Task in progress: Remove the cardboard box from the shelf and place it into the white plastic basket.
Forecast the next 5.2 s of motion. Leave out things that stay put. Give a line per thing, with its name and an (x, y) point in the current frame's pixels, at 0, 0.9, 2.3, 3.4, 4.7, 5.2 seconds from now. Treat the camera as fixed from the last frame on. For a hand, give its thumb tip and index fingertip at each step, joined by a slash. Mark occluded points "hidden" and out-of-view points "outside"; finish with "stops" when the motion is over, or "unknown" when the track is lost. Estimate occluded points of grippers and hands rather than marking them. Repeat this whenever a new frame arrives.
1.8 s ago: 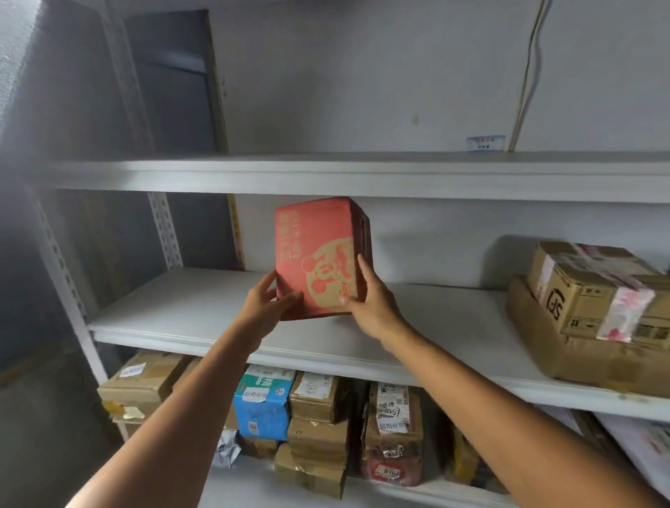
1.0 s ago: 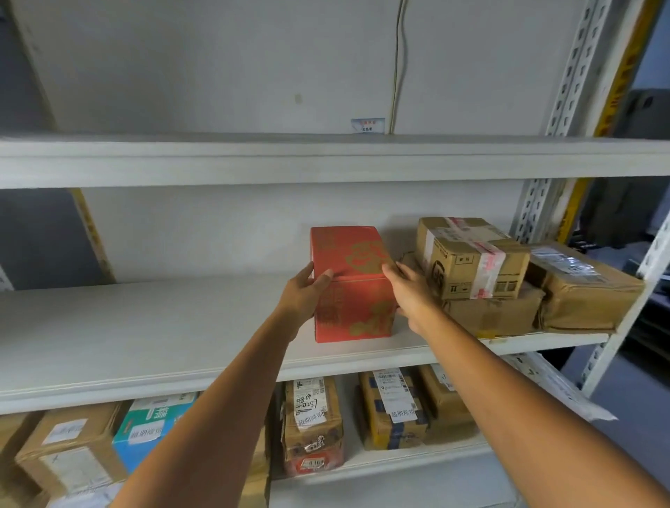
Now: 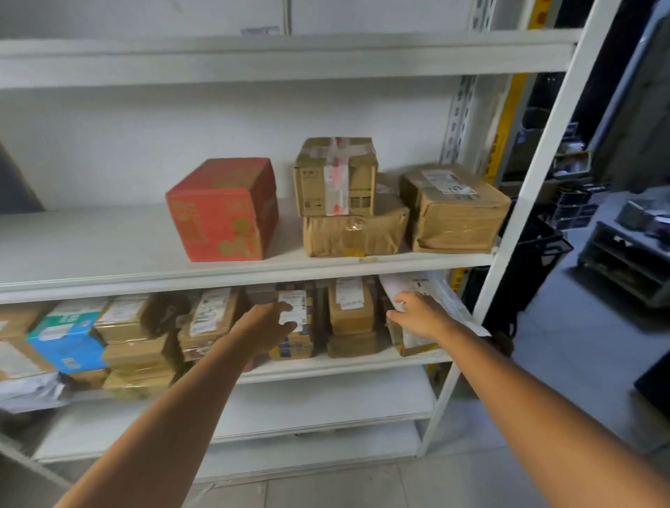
white bubble mailer: (431, 295) (425, 307) (310, 398) outside hidden hidden
left hand: (292, 322)/(291, 310) (418, 309)/(392, 292) (300, 439)/(265, 396) unknown
right hand: (386, 311)/(393, 297) (443, 306)/(455, 294) (336, 407)/(340, 354) outside unknown

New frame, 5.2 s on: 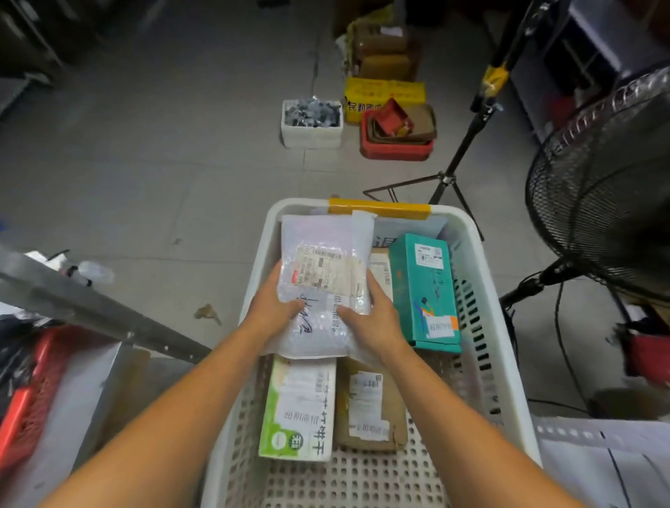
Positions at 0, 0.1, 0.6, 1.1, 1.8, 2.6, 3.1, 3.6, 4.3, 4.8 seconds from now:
left hand: (303, 303)/(294, 259) (298, 298)/(291, 254) (290, 298)/(285, 273) (354, 297)/(370, 238) unknown
right hand: (340, 310)/(361, 267) (332, 311)/(356, 268) (348, 303)/(365, 280) outside/(665, 352) unknown

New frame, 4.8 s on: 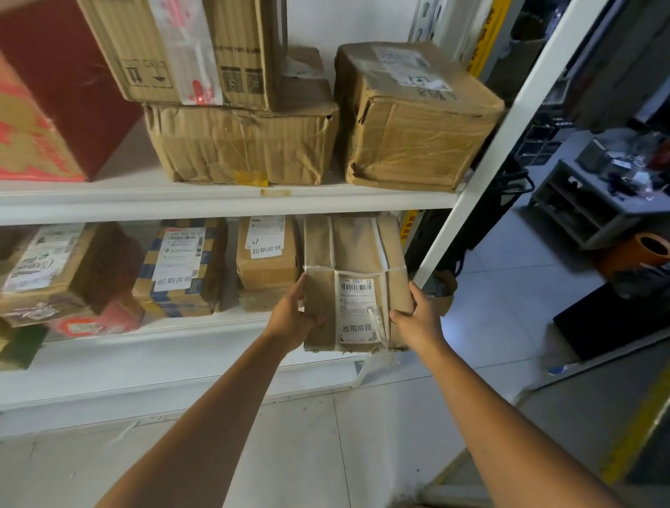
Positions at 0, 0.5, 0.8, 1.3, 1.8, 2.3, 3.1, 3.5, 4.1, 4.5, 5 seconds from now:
flat cardboard parcel tied with straps: (355, 281) (326, 347) (141, 392) outside hidden hidden hidden hidden hidden hidden hidden
left hand: (318, 320)/(305, 273) (288, 440)/(248, 367) outside unknown
right hand: (392, 314)/(406, 282) (387, 391)/(403, 333) (220, 421)/(230, 346) outside unknown

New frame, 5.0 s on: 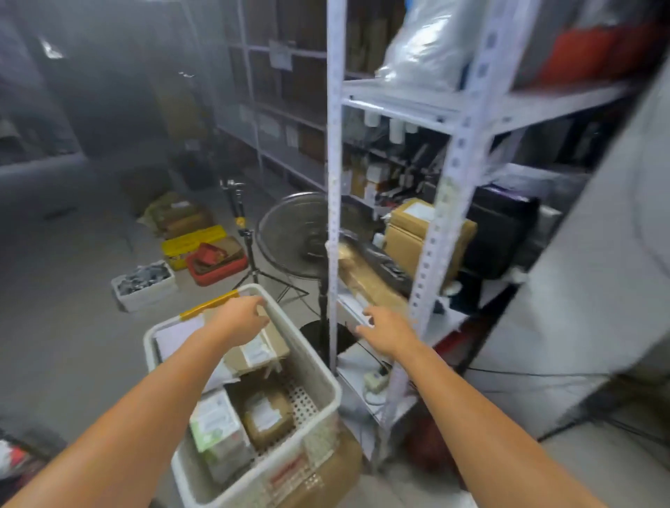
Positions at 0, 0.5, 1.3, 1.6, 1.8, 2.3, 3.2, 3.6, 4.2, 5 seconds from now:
left hand: (268, 315)/(267, 301) (593, 362)/(581, 343) outside unknown
right hand: (357, 325)/(363, 314) outside unknown

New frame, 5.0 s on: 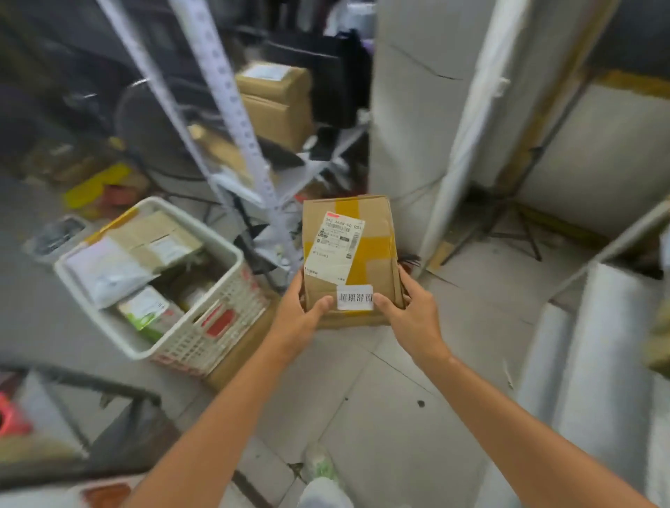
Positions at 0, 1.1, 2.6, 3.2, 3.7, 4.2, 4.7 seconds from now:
cardboard box with yellow tape: (351, 259) (143, 260) (196, 274) (202, 276) (207, 279) stops
left hand: (334, 299)/(317, 261) (149, 282)/(123, 278) (196, 288)/(179, 288) (208, 293)/(189, 286) (208, 297)/(191, 295) (173, 276)/(173, 274) (149, 214)/(151, 206)
right hand: (371, 295)/(386, 262) (167, 263)/(168, 244) (210, 276)/(210, 265) (221, 279)/(216, 265) (222, 278)/(219, 268) (202, 253)/(207, 252) (216, 199)/(230, 188)

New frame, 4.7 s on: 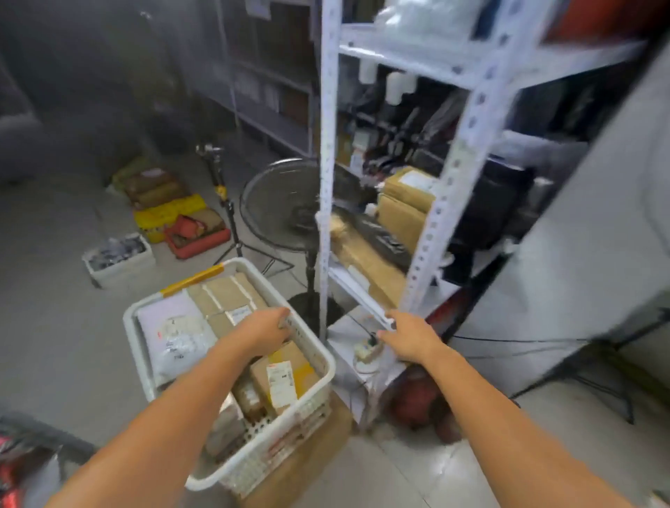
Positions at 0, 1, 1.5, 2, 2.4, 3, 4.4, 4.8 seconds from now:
small cardboard box with white label: hidden hidden hidden hidden hidden hidden (363, 408) (253, 340)
left hand: (292, 327)/(290, 312) outside unknown
right hand: (377, 333)/(386, 315) outside unknown

